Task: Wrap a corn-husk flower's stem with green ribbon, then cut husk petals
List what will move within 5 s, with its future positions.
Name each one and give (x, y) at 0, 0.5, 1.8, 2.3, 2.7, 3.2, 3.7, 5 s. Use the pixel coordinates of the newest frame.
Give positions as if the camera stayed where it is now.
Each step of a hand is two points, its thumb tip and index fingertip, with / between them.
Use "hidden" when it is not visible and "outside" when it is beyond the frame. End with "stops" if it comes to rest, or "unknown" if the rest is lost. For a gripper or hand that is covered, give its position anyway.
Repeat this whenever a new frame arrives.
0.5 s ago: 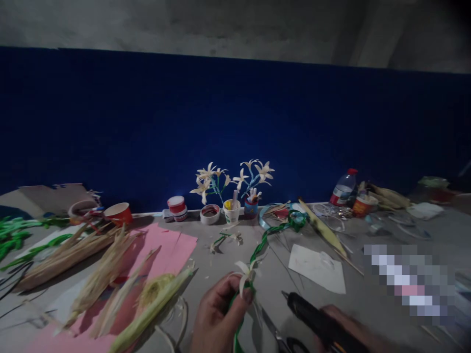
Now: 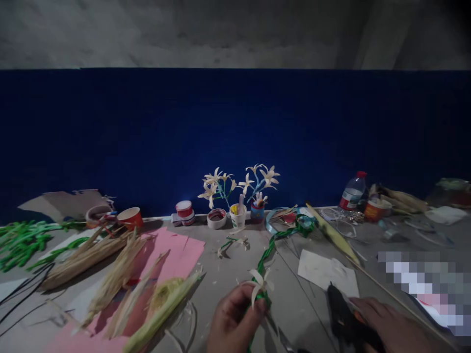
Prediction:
white corn-husk flower: (261, 284) (264, 294) (261, 293) (262, 293) (259, 292) (263, 293) (272, 298) (273, 293)
left hand: (266, 298)/(265, 305) (273, 307)/(273, 324) unknown
right hand: (368, 332)/(349, 304) (280, 305)/(280, 326) (276, 310)/(277, 324) (278, 309)/(280, 323) (275, 308)/(278, 322) (276, 308)/(280, 322) (282, 306)/(281, 309) (279, 302)/(287, 311)

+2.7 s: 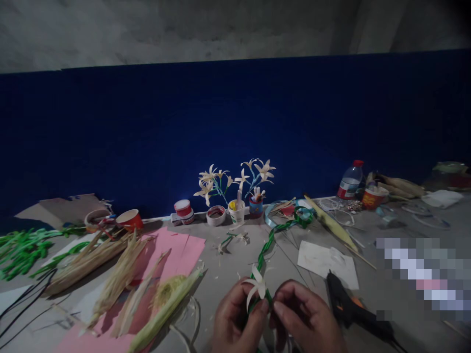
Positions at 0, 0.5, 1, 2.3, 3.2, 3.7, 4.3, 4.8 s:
white corn-husk flower: (258, 285) (261, 286) (270, 290) (271, 285) (271, 281) stops
twisted green ribbon: (267, 246) (267, 247) (266, 246) (262, 250) (259, 249) stops
right hand: (273, 299)/(277, 313) (274, 299)/(279, 313) (279, 297)/(279, 300) (277, 293)/(285, 302) (277, 288)/(280, 302) (275, 285)/(279, 296) (270, 288)/(275, 300) (274, 288)/(278, 305)

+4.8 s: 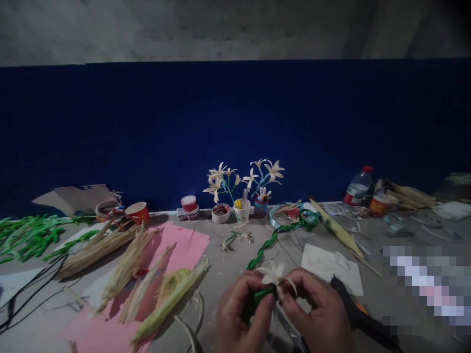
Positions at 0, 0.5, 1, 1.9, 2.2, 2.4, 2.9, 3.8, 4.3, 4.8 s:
white corn-husk flower: (276, 277) (277, 276) (277, 277) (275, 280) (267, 274) (265, 278) (264, 284) (259, 288) (256, 289) (255, 285)
left hand: (269, 293)/(270, 294) (266, 296)/(276, 297) (266, 303)/(284, 298) (270, 294)/(269, 297) (265, 290)/(263, 296) (266, 295)/(266, 301) (265, 293)/(260, 285) unknown
right hand: (281, 286)/(285, 302) (281, 285)/(285, 300) (278, 286)/(287, 301) (277, 287)/(279, 296) (283, 285)/(275, 277) (269, 289)/(270, 298) (274, 291)/(273, 303) (275, 294)/(273, 301) (268, 290)/(267, 304) (268, 290)/(266, 310)

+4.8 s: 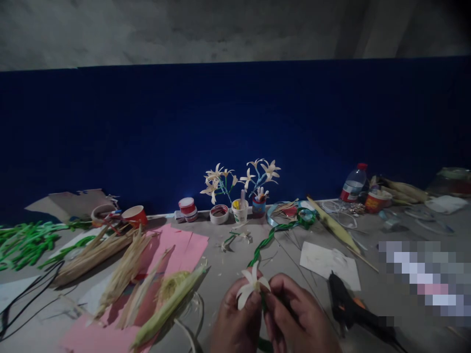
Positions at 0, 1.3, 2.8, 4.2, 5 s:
white corn-husk flower: (253, 284) (251, 287) (253, 286) (262, 293) (261, 291)
right hand: (265, 289)/(265, 309) (264, 292)/(262, 308) (274, 302)/(275, 306) (277, 289)/(288, 317) (275, 309)/(277, 310)

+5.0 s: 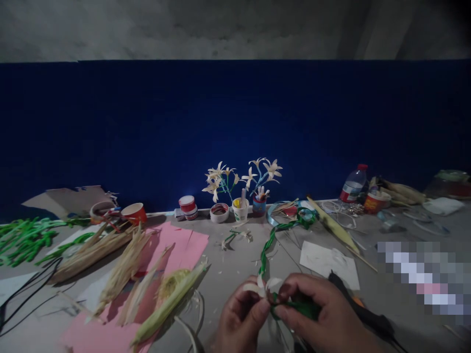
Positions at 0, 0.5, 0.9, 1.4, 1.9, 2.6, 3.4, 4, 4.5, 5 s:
white corn-husk flower: (263, 288) (263, 295) (265, 293) (263, 288) (265, 290) (264, 288) (264, 298) (261, 298) stops
left hand: (267, 301)/(265, 298) (268, 305)/(267, 296) (267, 308)/(264, 292) (267, 300)/(264, 294) (269, 299)/(266, 297) (270, 300)/(267, 295) (268, 308)/(270, 286) (267, 307)/(267, 296) (267, 314)/(268, 300) (267, 306)/(266, 308)
right hand: (277, 307)/(279, 308) (275, 310)/(274, 311) (278, 312)/(274, 310) (284, 308)/(285, 316) (278, 313)/(276, 312) (280, 311)/(281, 316) (271, 314)/(279, 325) (268, 314)/(278, 319) (270, 315)/(278, 319) (267, 307)/(280, 316)

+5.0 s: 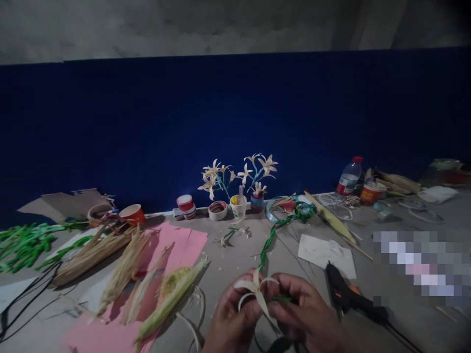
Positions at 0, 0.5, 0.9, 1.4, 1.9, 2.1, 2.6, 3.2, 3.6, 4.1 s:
white corn-husk flower: (257, 290) (253, 286) (249, 287) (248, 284) (253, 289) (252, 287) stops
left hand: (263, 297)/(263, 300) (258, 297)/(255, 286) (258, 296)/(252, 283) (257, 295)/(254, 285) (262, 296)/(258, 289) (262, 298)/(260, 294) (258, 298)/(259, 291) (260, 296)/(260, 296) (258, 299)/(259, 285) (260, 296)/(260, 282)
right hand: (263, 299)/(277, 307) (265, 302)/(273, 306) (259, 302)/(270, 303) (258, 300)/(273, 302) (270, 295)/(280, 303) (269, 306)/(275, 301) (263, 306)/(275, 310) stops

